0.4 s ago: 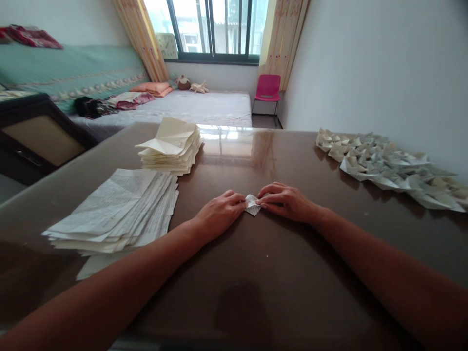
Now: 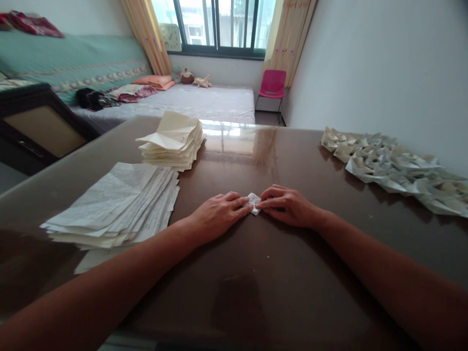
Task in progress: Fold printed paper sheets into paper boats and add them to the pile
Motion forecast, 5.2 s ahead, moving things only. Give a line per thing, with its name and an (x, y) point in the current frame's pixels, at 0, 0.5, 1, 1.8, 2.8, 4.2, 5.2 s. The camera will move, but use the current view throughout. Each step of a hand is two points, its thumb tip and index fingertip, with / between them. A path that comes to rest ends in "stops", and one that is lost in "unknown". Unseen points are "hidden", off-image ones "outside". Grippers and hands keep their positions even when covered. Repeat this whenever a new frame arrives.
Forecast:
left hand: (241, 216)/(256, 208) (244, 220)/(254, 210) (242, 221)/(256, 211) (251, 213)/(252, 204) (248, 201)/(251, 201) (241, 206)/(240, 208) (251, 216)/(249, 214)
right hand: (268, 211)/(254, 210) (273, 210)/(254, 212) (270, 213)/(259, 215) (259, 209)/(253, 198) (261, 205)/(263, 209) (269, 205)/(267, 199) (257, 207)/(259, 208)

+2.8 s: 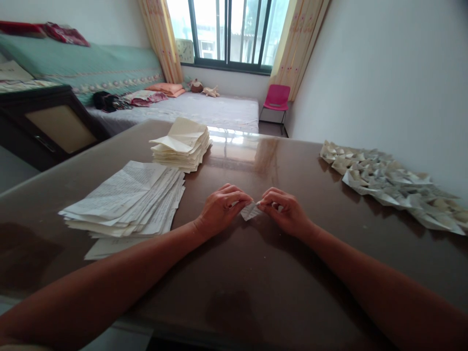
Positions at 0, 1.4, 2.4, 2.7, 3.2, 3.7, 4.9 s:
left hand: (249, 202)/(252, 203) (242, 207)/(241, 209) (251, 217)/(249, 216) (251, 215)/(245, 215) (250, 211)/(242, 214) (249, 212)/(242, 210) (248, 209)/(244, 218)
right hand: (261, 207)/(263, 211) (269, 209)/(266, 203) (257, 209)/(259, 211) (260, 225)/(260, 213) (263, 213)/(273, 212) (263, 212)/(273, 208) (262, 210)/(259, 208)

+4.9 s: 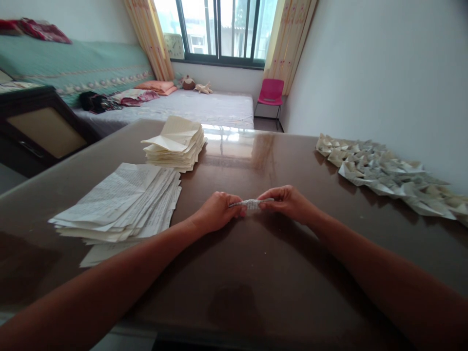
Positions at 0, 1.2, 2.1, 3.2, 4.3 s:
small folded printed paper boat: (251, 205) (249, 208) (245, 207) (403, 195) (418, 202)
left hand: (246, 207)/(243, 216) (241, 210)/(245, 213) (242, 209)/(248, 213) (247, 212)/(256, 202) (244, 210)/(252, 205)
right hand: (261, 207)/(257, 204) (263, 215)/(257, 209) (257, 207)/(252, 202) (391, 198)/(390, 197) (417, 191)/(414, 192)

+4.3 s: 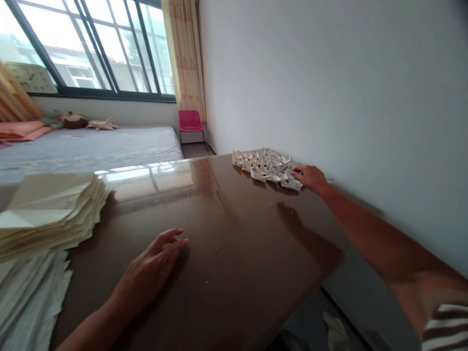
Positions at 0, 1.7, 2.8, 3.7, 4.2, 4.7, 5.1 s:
white printed paper sheet: (16, 297) hidden outside (115, 227) (197, 245) (194, 233) (196, 242)
white printed paper sheet: hidden hidden hidden (84, 265) (82, 300) (114, 283) (81, 281)
right hand: (290, 175)/(291, 176) (207, 227)/(198, 224) (209, 229)/(199, 225) (210, 230)/(203, 207) (214, 232)/(206, 232) stops

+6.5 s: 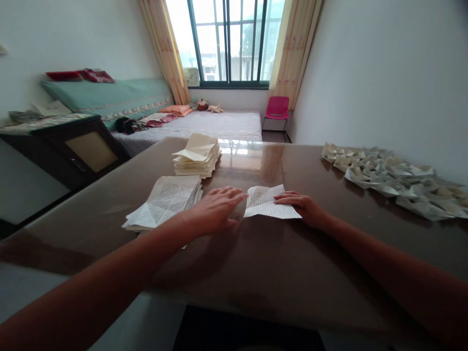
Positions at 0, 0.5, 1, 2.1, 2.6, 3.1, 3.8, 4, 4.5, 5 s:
white printed paper sheet: (269, 203) (267, 206) (264, 195) (261, 198) (261, 198) (260, 198) (260, 197) (260, 197) (260, 197) (261, 193)
left hand: (234, 218)/(246, 194) (252, 218)/(263, 213) (247, 198)/(245, 180) (247, 201)/(251, 199) (244, 205)/(250, 201) (255, 215)/(264, 208) (258, 222)/(263, 212) (252, 218)/(259, 212) (243, 213)/(246, 214) (256, 203)/(260, 201)
right hand: (285, 206)/(274, 204) (283, 214)/(272, 208) (276, 198)/(276, 184) (274, 197)/(272, 200) (274, 197)/(271, 199) (275, 199)/(272, 200) (261, 233)/(257, 206) (266, 233)/(264, 206) (276, 209)/(273, 201) (271, 189)/(265, 185)

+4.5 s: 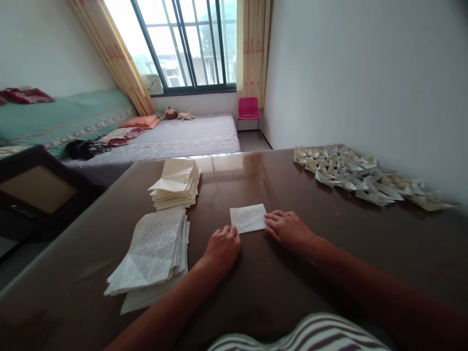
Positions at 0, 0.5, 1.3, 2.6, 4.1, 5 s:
white printed paper sheet: (249, 218) (248, 212) (247, 215) (249, 214) (248, 208) (246, 210)
left hand: (235, 240)/(238, 238) (246, 225)/(249, 221) (250, 238)/(249, 222) (248, 230)/(248, 225) (239, 217)/(236, 201) (243, 221)/(244, 221)
right hand: (265, 228)/(261, 219) (257, 206)/(251, 203) (253, 213)/(244, 210) (257, 201)/(253, 197) (253, 207)/(253, 207) (254, 209)/(251, 196)

